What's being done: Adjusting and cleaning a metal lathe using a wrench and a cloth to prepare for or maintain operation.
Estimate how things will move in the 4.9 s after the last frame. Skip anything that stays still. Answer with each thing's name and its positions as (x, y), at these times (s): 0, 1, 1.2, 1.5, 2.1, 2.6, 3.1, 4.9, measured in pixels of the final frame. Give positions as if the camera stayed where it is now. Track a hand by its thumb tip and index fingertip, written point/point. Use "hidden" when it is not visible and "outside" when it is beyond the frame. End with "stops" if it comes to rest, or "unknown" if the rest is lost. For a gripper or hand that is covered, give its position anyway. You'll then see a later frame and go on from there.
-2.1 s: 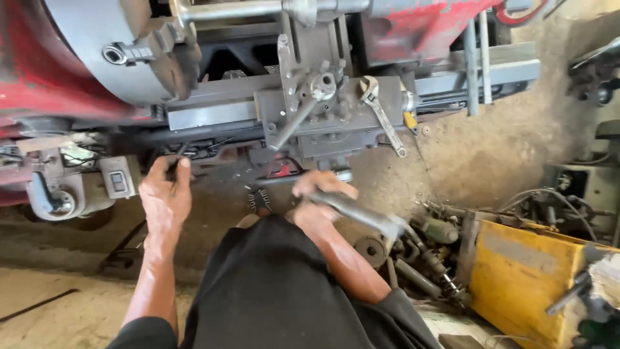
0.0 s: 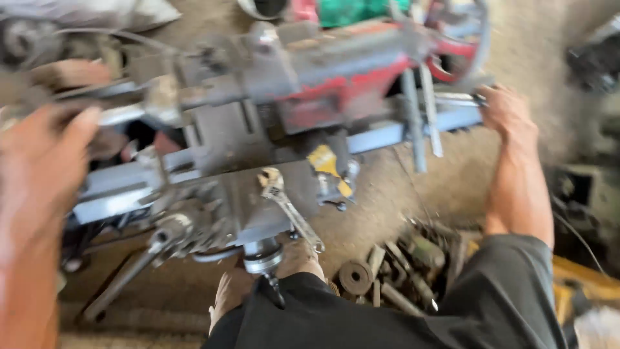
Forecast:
red-spoked carriage handwheel: (215, 254) (215, 254) (215, 254) (215, 254) (215, 254) (215, 254) (215, 254) (230, 249)
cross-slide ball crank with dial: (264, 264) (264, 264) (264, 264) (264, 264) (264, 264) (264, 264) (268, 273) (289, 264)
tool post on lathe carriage: (189, 221) (189, 221) (189, 221) (189, 221) (189, 221) (189, 221) (189, 221) (254, 187)
right hand: (481, 110)/(472, 98) (478, 105)/(464, 90) (482, 105)/(464, 88) (482, 118)/(491, 98) (349, 256)/(351, 247) (265, 293)/(271, 297) (248, 302)/(264, 289) (293, 280)/(296, 290)

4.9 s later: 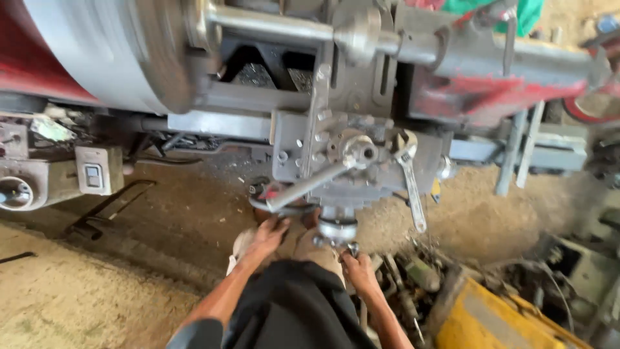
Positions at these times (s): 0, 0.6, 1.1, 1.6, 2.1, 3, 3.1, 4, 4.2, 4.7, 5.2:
red-spoked carriage handwheel: (281, 206) (278, 213) (268, 207) (266, 204) (265, 205) (263, 207) (262, 209) (265, 211) (265, 209) (264, 205) (285, 191)
cross-slide ball crank with dial: (336, 238) (329, 243) (326, 236) (326, 235) (328, 232) (319, 239) (317, 243) (324, 237) (331, 235) (332, 234) (334, 229)
tool post on lathe carriage: (349, 150) (333, 158) (326, 145) (330, 136) (326, 133) (311, 134) (307, 136) (320, 130) (328, 126) (327, 126) (364, 98)
left hand: (284, 221)/(288, 223) (301, 226)/(304, 220) (254, 216)/(242, 205) (247, 211)/(235, 202) (275, 202)/(268, 210) (272, 222)/(273, 230) (275, 224)/(277, 220) (292, 220)/(288, 230) (290, 220)/(287, 231) (289, 225)/(288, 225) (306, 221)/(299, 216)
right hand: (340, 255)/(341, 265) (308, 259)/(303, 254) (330, 249)/(324, 260) (335, 246)/(337, 266) (319, 252)/(325, 274) (329, 243)/(330, 259) (323, 245)/(324, 260) (330, 241)/(323, 240) (336, 242)/(331, 232) (331, 241)/(322, 244) (345, 237)/(328, 241)

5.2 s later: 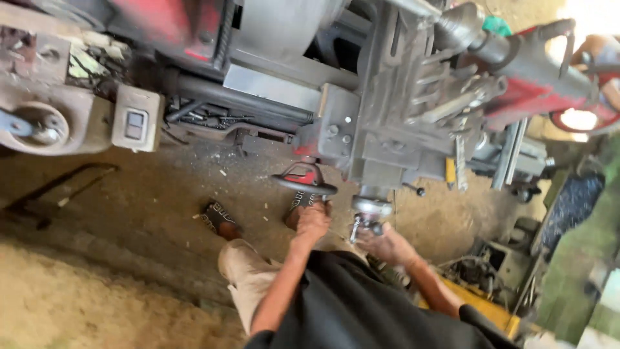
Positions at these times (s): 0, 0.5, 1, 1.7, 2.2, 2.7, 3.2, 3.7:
blue-grey rotary switch lever: (15, 124) (15, 124) (15, 124) (15, 124) outside outside (6, 107) (6, 107)
cross-slide ball crank with dial: (368, 219) (368, 219) (353, 217) (379, 219) (369, 213) (365, 215) (368, 205) (361, 217)
tool post on lathe carriage: (436, 92) (447, 88) (431, 90) (430, 99) (429, 106) stops
left hand: (331, 213)/(321, 209) (331, 202)/(329, 213) (331, 204)/(332, 205) (302, 211)/(297, 212) outside (19, 97)/(9, 88) (124, 236)/(114, 230) (76, 264)/(77, 260)
right hand: (385, 226)/(360, 231) (394, 228)/(360, 224) (376, 225)/(349, 221) (389, 225)/(379, 230) (344, 223)/(339, 232) (346, 225)/(345, 234) (362, 234)/(359, 240) (350, 244)/(346, 243)

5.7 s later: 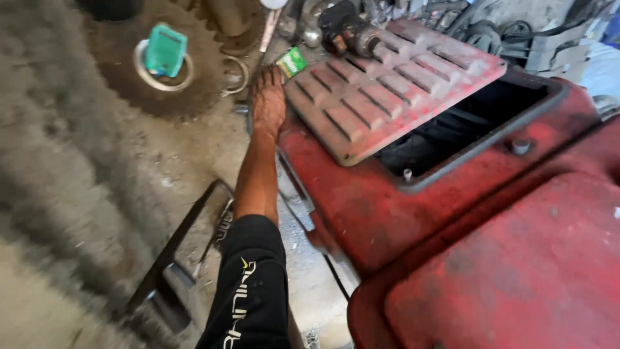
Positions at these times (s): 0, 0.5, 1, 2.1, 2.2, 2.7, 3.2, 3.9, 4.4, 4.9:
green cardboard pack: (291, 63) (297, 69) (299, 310) outside outside outside outside outside outside hidden
left hand: (275, 91)/(273, 67) (290, 82)/(285, 73) (285, 301)/(285, 296) outside outside outside outside outside outside unknown

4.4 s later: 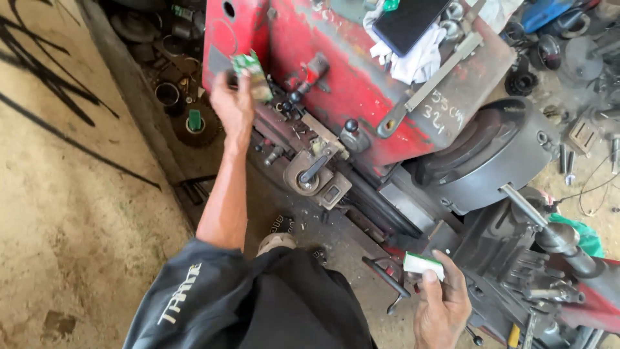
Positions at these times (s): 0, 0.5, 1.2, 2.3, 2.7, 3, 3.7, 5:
small green and white cardboard strip: (423, 266) (427, 260) (466, 244) (544, 348) outside outside outside outside
left hand: (243, 71)/(243, 73) outside (465, 195)/(477, 175) outside/(555, 339) outside outside outside outside
right hand: (429, 272)/(437, 254) (432, 268)/(444, 251) (477, 255)/(482, 241) outside/(545, 338) outside outside outside outside

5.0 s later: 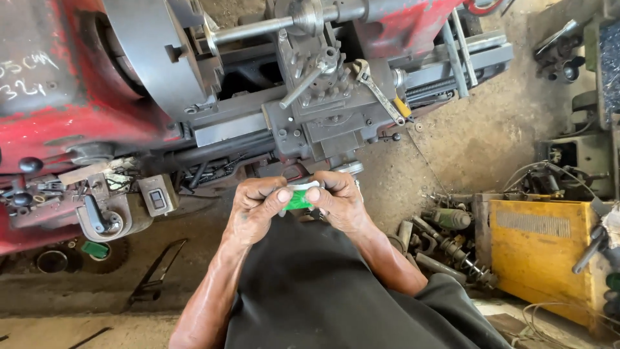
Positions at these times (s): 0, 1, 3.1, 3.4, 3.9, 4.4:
steel tool post clamp handle: (300, 88) (300, 88) (284, 95) (315, 90) (364, 82) (373, 44)
small green and white cardboard strip: (300, 196) (350, 194) (310, 64) (306, 74) (295, 131) (276, 190)
left hand: (290, 188)/(281, 211) (356, 196)/(331, 216) (320, 66)/(297, 92) (306, 91)/(296, 106) (294, 142)/(293, 174) (277, 200)/(280, 213)
right hand: (306, 189)/(319, 204) (353, 197)/(364, 209) (320, 77)/(295, 90) (314, 88)/(308, 99) (356, 70)/(377, 89) (390, 103)/(383, 129)

